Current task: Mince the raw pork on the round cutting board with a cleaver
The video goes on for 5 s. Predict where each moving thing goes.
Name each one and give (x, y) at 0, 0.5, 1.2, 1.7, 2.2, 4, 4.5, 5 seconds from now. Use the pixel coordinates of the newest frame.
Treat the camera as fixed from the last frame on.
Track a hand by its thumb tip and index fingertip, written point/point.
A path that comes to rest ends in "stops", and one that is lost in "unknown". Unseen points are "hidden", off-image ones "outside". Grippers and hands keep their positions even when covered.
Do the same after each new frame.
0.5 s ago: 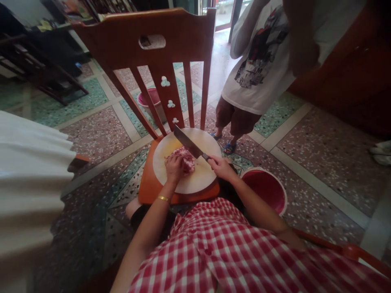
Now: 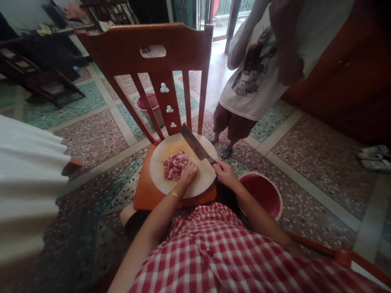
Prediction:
steel cleaver with black handle: (197, 146) (191, 152) (183, 160) stops
left hand: (196, 168)/(196, 170) (184, 161)/(184, 161) (167, 172)/(168, 170) (165, 170)/(166, 167) (167, 173)/(168, 170) stops

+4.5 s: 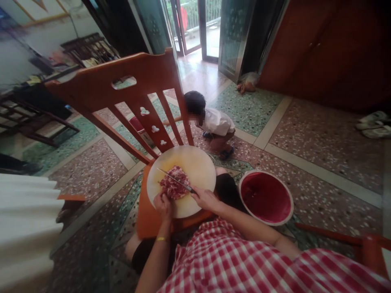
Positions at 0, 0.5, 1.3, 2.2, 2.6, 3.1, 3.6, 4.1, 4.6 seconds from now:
steel cleaver with black handle: (176, 181) (177, 179) (180, 181) (167, 185) (170, 183) (165, 175) (163, 166) (176, 178) (172, 166)
right hand: (193, 195)/(189, 185) (193, 195)/(190, 185) (194, 194)/(191, 184) (184, 196)/(178, 185) (186, 195)/(181, 184) (185, 191)/(178, 179) (188, 188)/(184, 176) (191, 187)/(187, 177) (190, 181)/(186, 171)

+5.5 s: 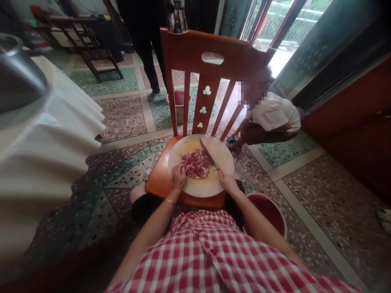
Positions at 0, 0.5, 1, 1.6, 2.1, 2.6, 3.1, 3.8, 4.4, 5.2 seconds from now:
steel cleaver with black handle: (209, 154) (227, 173) (207, 155) (204, 137) (198, 158) (199, 153) (200, 139) (204, 139) (205, 151) (205, 152)
left hand: (183, 168)/(186, 167) (185, 147)/(187, 144) (191, 159)/(195, 157) (180, 171)/(183, 169) (181, 171)/(184, 169) (182, 172)/(185, 170) stops
right hand: (220, 171)/(220, 162) (237, 192)/(236, 187) (219, 169)/(216, 164) (215, 175)/(214, 162) (210, 173)/(208, 163) (212, 172)/(209, 161) (213, 171)/(211, 160) (217, 169)/(215, 159) stops

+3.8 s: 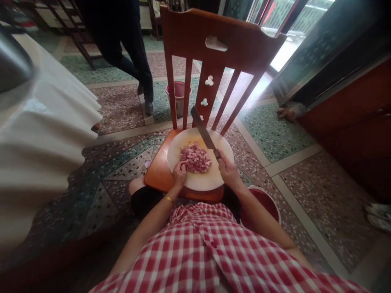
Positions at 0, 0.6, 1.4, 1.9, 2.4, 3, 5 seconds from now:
steel cleaver with black handle: (205, 133) (206, 146) (205, 146) (204, 134) (221, 157) (201, 143) (188, 179)
left hand: (183, 166)/(186, 163) (184, 166)/(187, 164) (184, 166)/(187, 164) (184, 166)/(187, 164) (184, 167)/(187, 164) (184, 166)/(186, 164) (174, 172)/(168, 165)
right hand: (217, 164)/(215, 153) (216, 160)/(213, 152) (216, 162)/(213, 154) (217, 160)/(215, 151) (232, 175)/(230, 170) (213, 163)/(211, 154) (207, 199)/(202, 189)

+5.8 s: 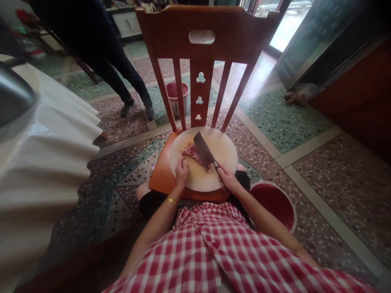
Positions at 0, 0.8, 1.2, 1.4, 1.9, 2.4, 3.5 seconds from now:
steel cleaver with black handle: (205, 152) (200, 153) (204, 153) (206, 128) (206, 150) (206, 146) (212, 148)
left hand: (184, 161)/(185, 156) (187, 168)/(190, 166) stops
right hand: (219, 167)/(218, 160) (212, 167)/(210, 157) (215, 166)/(213, 157) (219, 163)/(218, 151) (218, 166)/(216, 156) (219, 164)/(216, 154) (222, 163)/(220, 154)

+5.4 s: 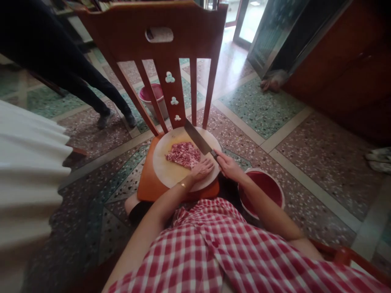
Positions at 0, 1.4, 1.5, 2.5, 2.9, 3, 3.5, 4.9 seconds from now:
steel cleaver with black handle: (200, 141) (199, 151) (199, 151) (186, 148) (187, 149) (180, 133) (178, 144) (177, 132)
left hand: (211, 170)/(215, 168) (177, 139)/(179, 139) (178, 141)/(181, 142) (175, 152)/(177, 149) (183, 170)/(185, 165) (176, 172)/(180, 167) (172, 174)/(175, 170) (175, 171)/(178, 168)

